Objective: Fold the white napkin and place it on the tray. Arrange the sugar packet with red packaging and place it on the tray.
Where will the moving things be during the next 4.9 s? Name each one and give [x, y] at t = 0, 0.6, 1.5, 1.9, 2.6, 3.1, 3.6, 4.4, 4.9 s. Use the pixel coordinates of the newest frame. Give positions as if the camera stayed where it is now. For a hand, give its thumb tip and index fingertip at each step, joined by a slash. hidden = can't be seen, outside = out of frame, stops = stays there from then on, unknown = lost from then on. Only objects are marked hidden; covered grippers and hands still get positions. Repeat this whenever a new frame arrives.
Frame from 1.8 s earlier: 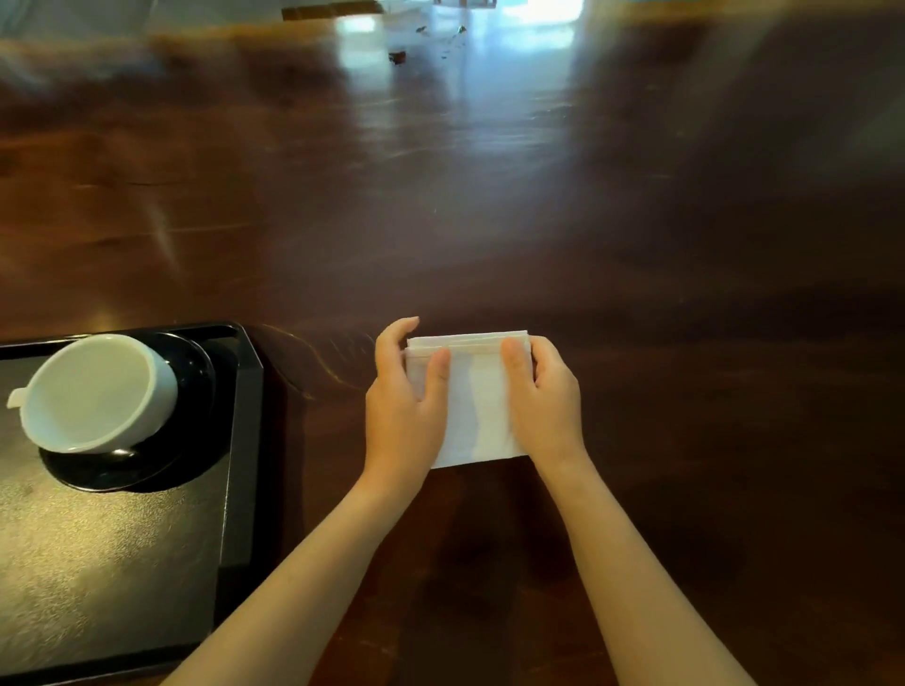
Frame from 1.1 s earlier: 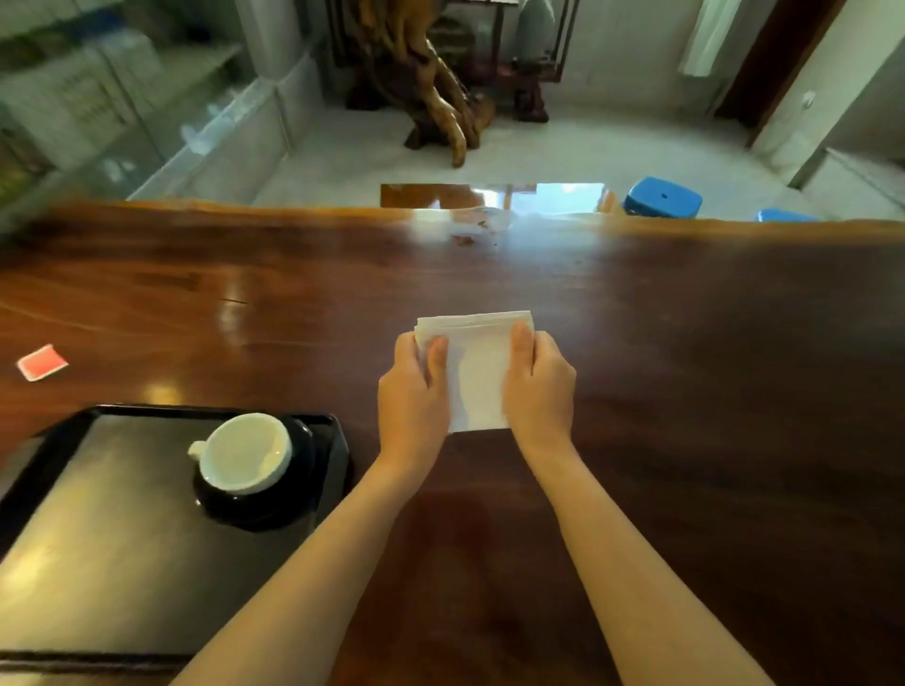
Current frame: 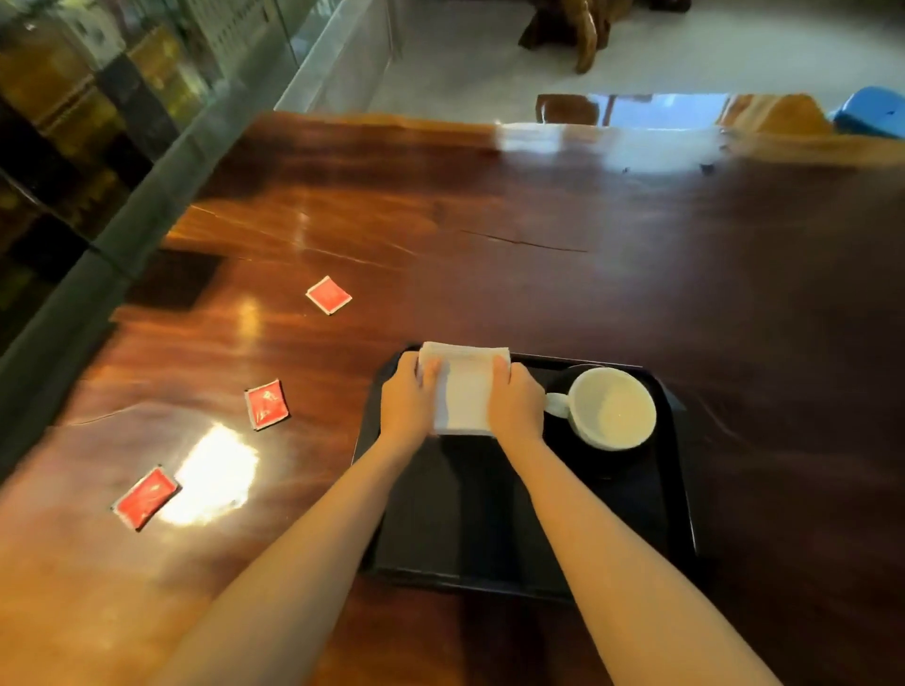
red sugar packet: [146, 498] [146, 498] [146, 498] [146, 498] [153, 491] [166, 465] [202, 433] [219, 377] [231, 376]
red sugar packet: [266, 405] [266, 405] [266, 405] [266, 405] [266, 405] [266, 405] [267, 408] [241, 366] [250, 366]
left hand: [437, 357]/[432, 366] [439, 418]/[432, 396] [266, 469]/[266, 444] [109, 506]/[121, 479] [158, 511]/[141, 477] [171, 469]/[156, 474] [199, 429]/[198, 422] [230, 367]/[230, 362] [237, 366]/[239, 362]
right hand: [504, 354]/[496, 379] [476, 428]/[500, 389] [382, 438]/[405, 413] [244, 455]/[273, 450] [159, 491]/[174, 468] [196, 449]/[200, 441] [262, 408]/[269, 377] [267, 329]/[283, 310] [320, 305]/[329, 309]

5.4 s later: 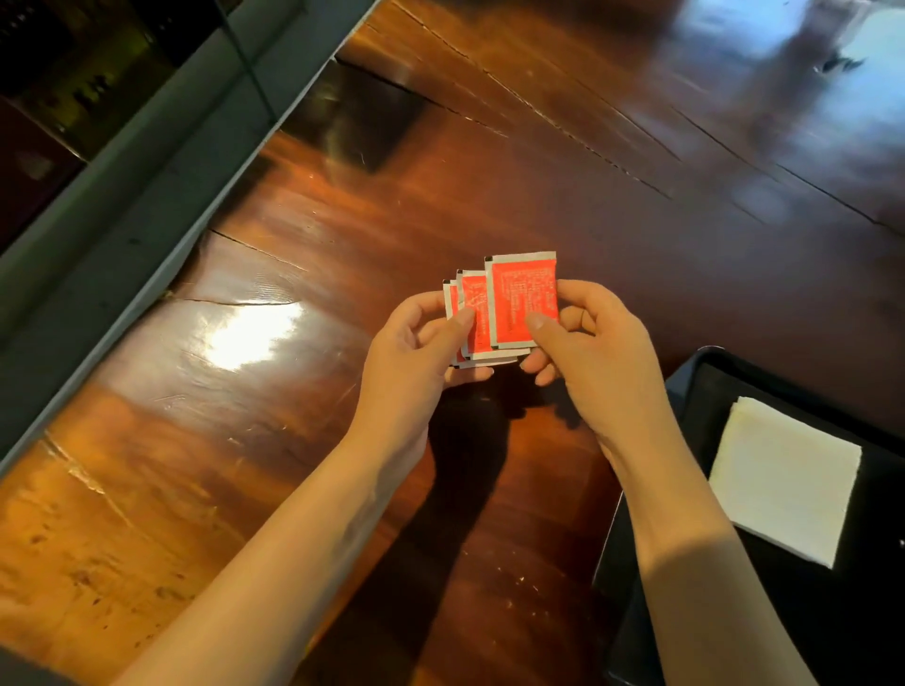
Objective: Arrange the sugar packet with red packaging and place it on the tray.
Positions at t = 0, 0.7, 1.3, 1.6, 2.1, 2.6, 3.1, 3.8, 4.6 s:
red sugar packet: [455, 318] [715, 533] outside outside [812, 685] outside outside outside outside
red sugar packet: [481, 314] [706, 534] outside outside outside outside outside outside outside
red sugar packet: [523, 298] [708, 546] outside outside outside outside outside outside outside
left hand: [471, 309]/[477, 297] [647, 498]/[691, 500] outside outside [781, 665]/[791, 606] outside/[831, 621] outside/[842, 643] outside/[836, 644] outside/[805, 612]
right hand: [532, 306]/[535, 279] [746, 482]/[661, 474] outside outside [848, 678]/[871, 634] outside/[880, 645] outside outside/[895, 660] outside/[861, 647]

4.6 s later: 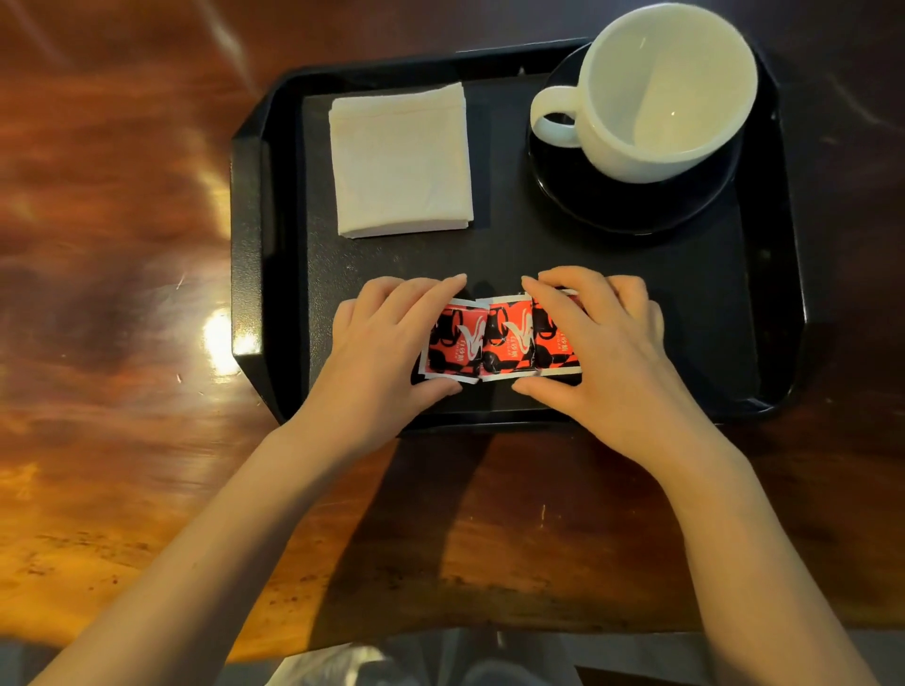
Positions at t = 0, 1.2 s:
left hand: [457, 384]/[458, 272] [491, 385]/[482, 291]

